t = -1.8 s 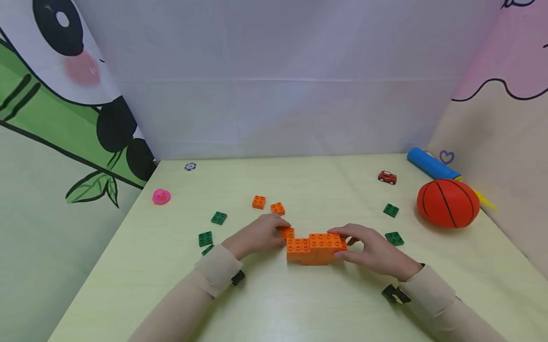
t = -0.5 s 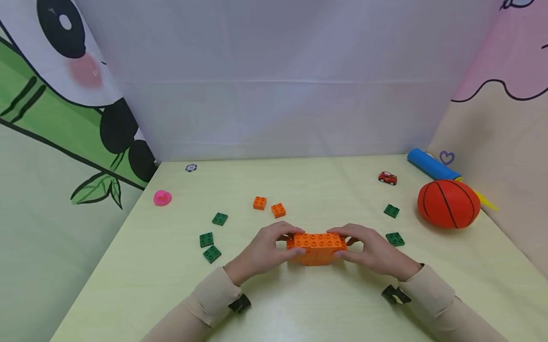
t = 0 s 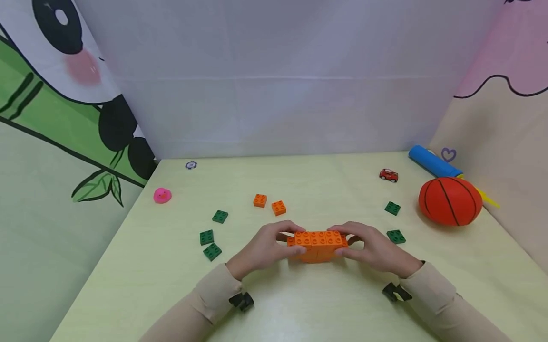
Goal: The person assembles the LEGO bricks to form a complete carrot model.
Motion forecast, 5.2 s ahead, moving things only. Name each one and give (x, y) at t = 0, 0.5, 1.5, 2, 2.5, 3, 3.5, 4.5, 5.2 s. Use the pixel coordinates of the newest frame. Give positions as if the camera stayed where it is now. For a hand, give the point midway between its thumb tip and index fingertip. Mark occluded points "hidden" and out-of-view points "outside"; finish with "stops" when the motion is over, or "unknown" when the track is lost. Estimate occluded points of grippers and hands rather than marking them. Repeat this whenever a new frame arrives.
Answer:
small orange brick: (279, 207) (279, 207) (279, 206) (290, 210) (319, 228) (325, 233) stops
left hand: (298, 240) (298, 240) (275, 204) (286, 209) (316, 229) (321, 233) (322, 234) (319, 231) (261, 199)

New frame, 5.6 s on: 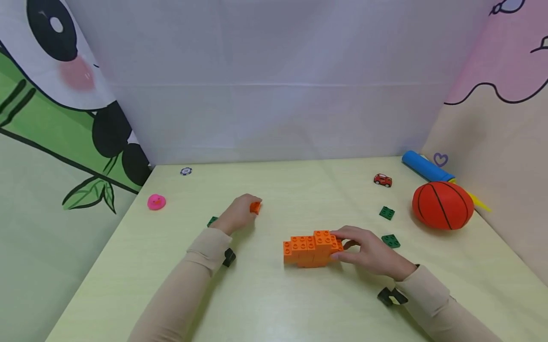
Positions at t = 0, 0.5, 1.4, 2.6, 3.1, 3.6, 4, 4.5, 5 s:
small orange brick: (255, 207) (271, 211) (306, 240) stops
green square plate: (200, 244) (200, 244) (200, 244) (200, 244) (200, 244) (203, 244) (202, 244) (202, 244) (245, 263)
left hand: (251, 207) (270, 210) (303, 239) (283, 236) (201, 236) (201, 243) (196, 243) (197, 243) (243, 233)

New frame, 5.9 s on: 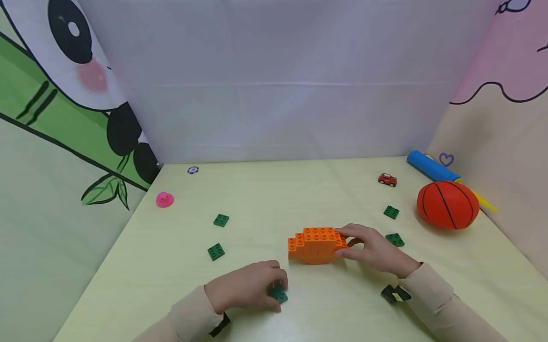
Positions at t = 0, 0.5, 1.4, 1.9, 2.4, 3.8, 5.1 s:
green square plate: (279, 294) (275, 249) (302, 233) stops
green square plate: (216, 252) (216, 252) (216, 252) (216, 252) hidden (318, 233) (317, 233)
left hand: (276, 300) (274, 249) (299, 235) (302, 235) (233, 243) (314, 233) (308, 234)

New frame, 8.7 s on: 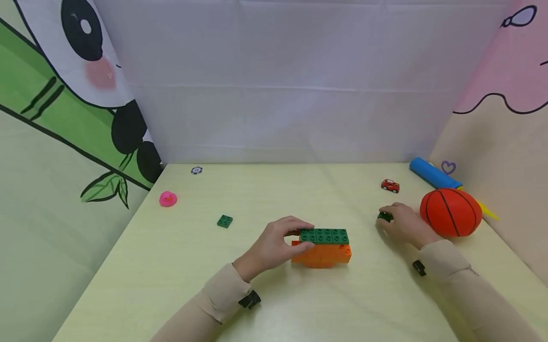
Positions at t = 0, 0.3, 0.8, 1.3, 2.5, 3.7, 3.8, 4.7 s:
green square plate: (224, 221) (224, 221) (224, 221) (224, 221) (265, 213) (299, 226) stops
green square plate: (385, 217) (367, 217) (350, 233) (348, 233) (346, 228) stops
left hand: (306, 238) (306, 238) (307, 238) (305, 237) (262, 215) (298, 226) (298, 226) (287, 245)
right hand: (369, 217) (350, 218) (333, 234) (332, 233) (328, 228) (328, 227) (328, 228) (333, 245)

